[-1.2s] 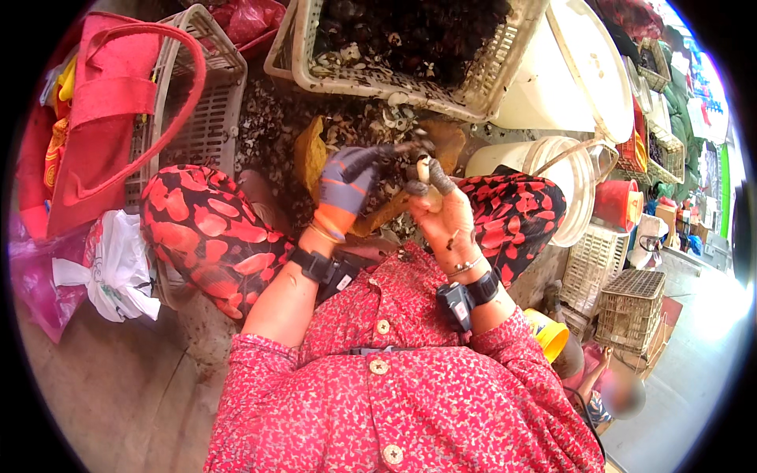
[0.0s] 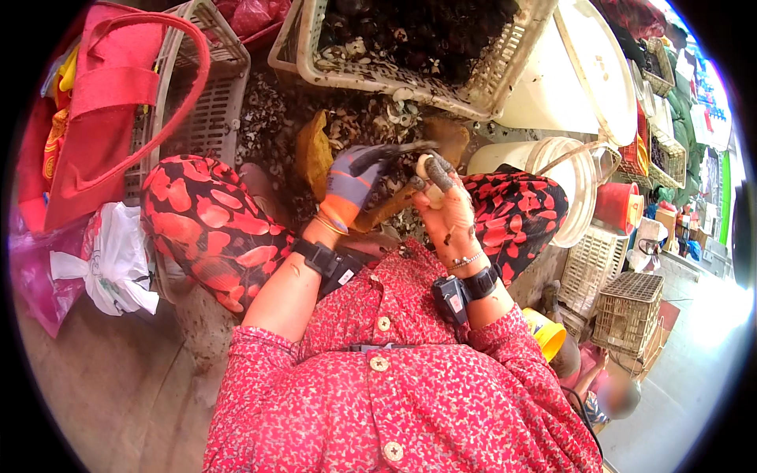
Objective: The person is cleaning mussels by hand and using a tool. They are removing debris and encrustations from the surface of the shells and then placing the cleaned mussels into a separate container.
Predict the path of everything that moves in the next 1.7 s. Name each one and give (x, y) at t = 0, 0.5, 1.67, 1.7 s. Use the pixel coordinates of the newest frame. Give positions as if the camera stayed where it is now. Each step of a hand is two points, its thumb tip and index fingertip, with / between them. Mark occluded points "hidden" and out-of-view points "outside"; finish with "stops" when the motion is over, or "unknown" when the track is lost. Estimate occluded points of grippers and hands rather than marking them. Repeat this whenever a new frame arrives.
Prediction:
small knife: (405, 148) (400, 147) (423, 173) (408, 162)
left hand: (389, 167)/(400, 153) (387, 169)/(398, 152) (400, 175)/(415, 162) (394, 171)/(406, 156)

